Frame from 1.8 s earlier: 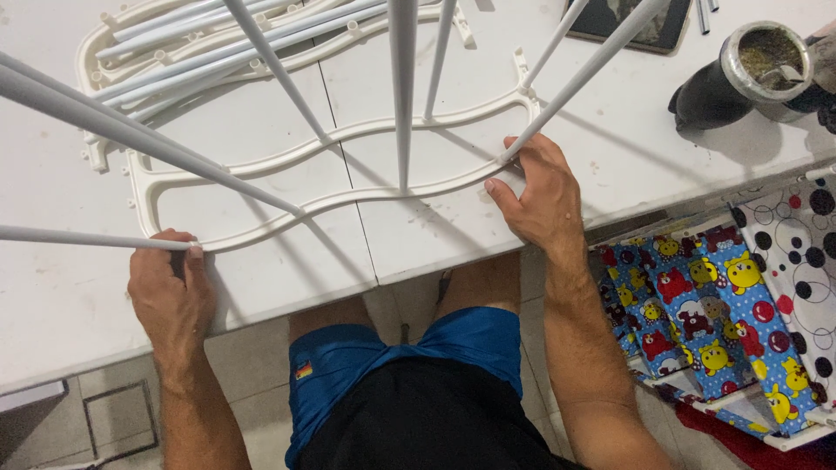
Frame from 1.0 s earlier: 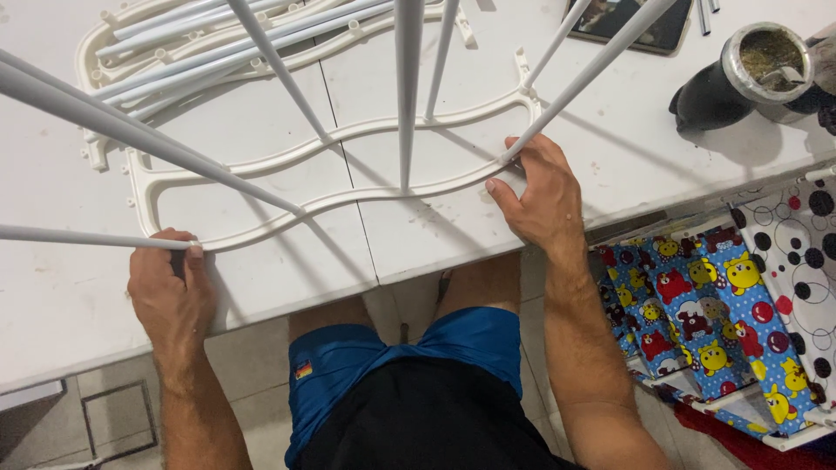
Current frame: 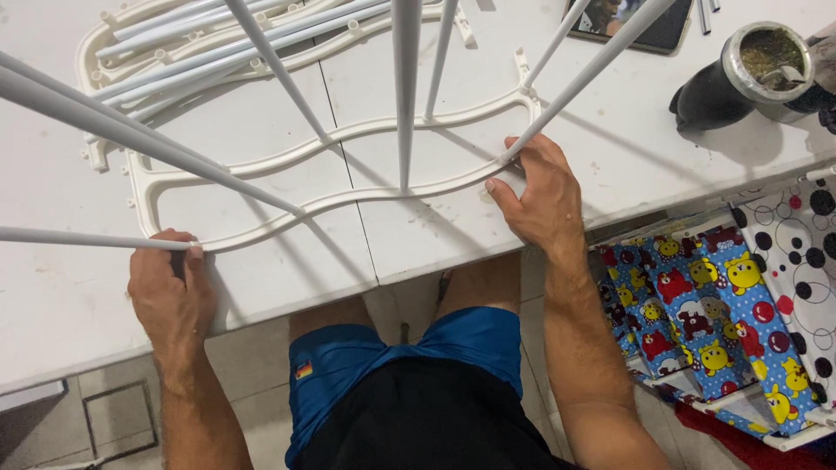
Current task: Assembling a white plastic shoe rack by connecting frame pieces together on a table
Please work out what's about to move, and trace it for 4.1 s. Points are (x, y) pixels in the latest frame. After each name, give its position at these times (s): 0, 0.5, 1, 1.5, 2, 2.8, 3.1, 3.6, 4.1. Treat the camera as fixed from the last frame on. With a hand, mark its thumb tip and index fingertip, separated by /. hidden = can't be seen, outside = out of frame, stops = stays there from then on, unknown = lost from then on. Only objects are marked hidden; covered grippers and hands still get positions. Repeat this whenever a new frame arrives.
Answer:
right hand: (493, 183)/(507, 150) (492, 183)/(507, 152) (493, 184)/(507, 147) (493, 183)/(507, 150) (492, 184)/(506, 152) (551, 147)/(571, 95) (581, 48)/(602, 9) (580, 59)/(593, 63) (572, 80)/(578, 89)

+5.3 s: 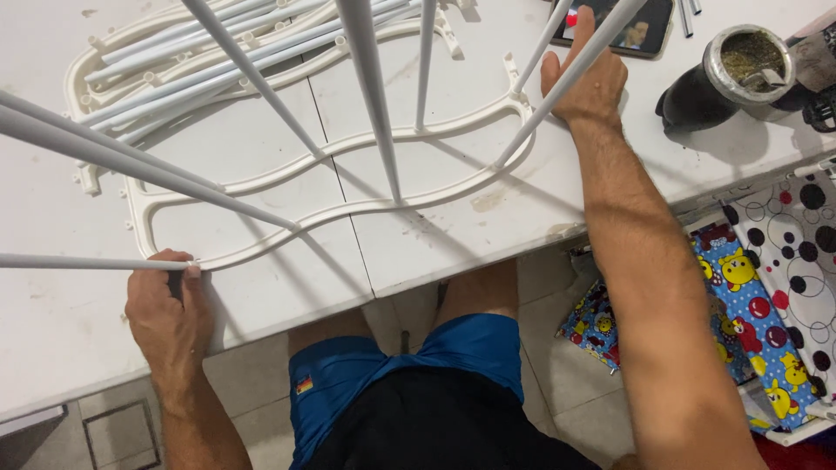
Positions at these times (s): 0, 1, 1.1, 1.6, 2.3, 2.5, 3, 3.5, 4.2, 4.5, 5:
right hand: (552, 56)/(585, 12) (560, 55)/(576, 26) (555, 60)/(589, 9) (606, 72)/(648, 36) (601, 58)/(602, 27) (595, 59)/(598, 30) (595, 60)/(590, 31) (599, 60)/(610, 20) (590, 75)/(599, 69) (586, 66)/(592, 33) (587, 67)/(581, 32)

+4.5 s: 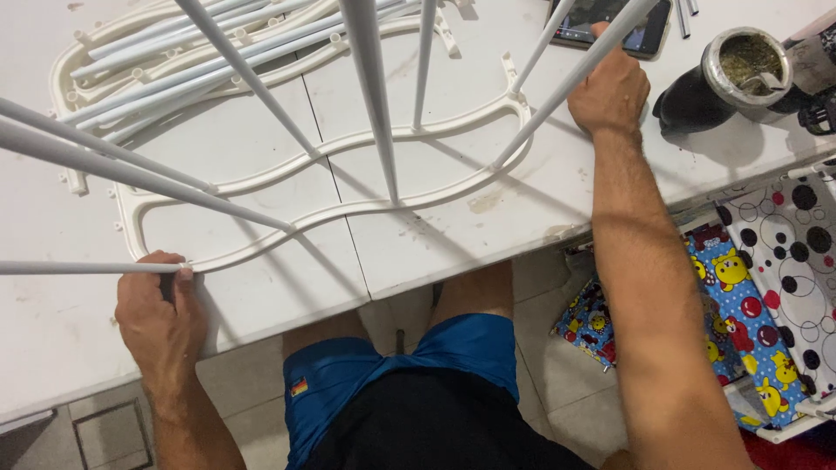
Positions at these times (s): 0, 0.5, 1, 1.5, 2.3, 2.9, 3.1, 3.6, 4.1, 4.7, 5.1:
left hand: (183, 266)/(180, 261) (180, 266)/(179, 262) (180, 264)/(178, 261) (178, 264)/(179, 263) (181, 268)/(179, 262) (179, 264)/(179, 262) (180, 266)/(179, 261) (177, 267)/(170, 258) (178, 265)/(172, 262) (176, 268)/(169, 264) (172, 267)/(159, 267)
right hand: (584, 66)/(590, 32) (585, 67)/(579, 31) (587, 67)/(608, 51) (585, 65)/(595, 46) (582, 69)/(588, 22) (579, 82)/(586, 97) (561, 104)/(568, 92) (565, 102)/(579, 108) (562, 103)/(577, 112) (557, 105)/(566, 110) (552, 111)/(563, 117)

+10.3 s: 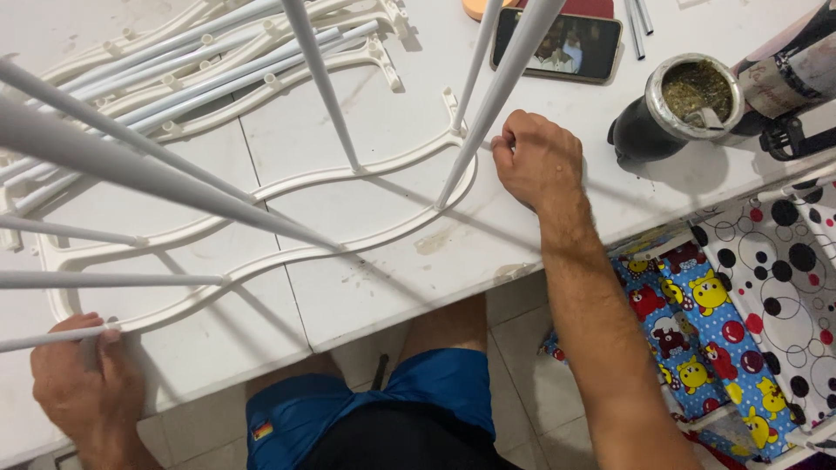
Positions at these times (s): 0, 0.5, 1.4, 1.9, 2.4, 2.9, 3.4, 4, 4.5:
black mate cup with metal rim and straw: (677, 111) (677, 111) (589, 329) outside outside outside (636, 450) (703, 121) (691, 106)
left hand: (105, 327)/(99, 323) (55, 380)/(54, 382) (383, 395)/(378, 393) (382, 395)/(377, 392) (382, 393)/(375, 395) (383, 396)/(380, 392) (386, 404)/(377, 406) (392, 405)/(373, 412) (391, 403)/(375, 405)
right hand: (502, 140)/(515, 144) (665, 182)/(711, 201) (680, 287)/(621, 358) outside outside outside/(635, 400) (516, 457)/(620, 338) (666, 132)/(806, 88) (665, 132)/(778, 69)

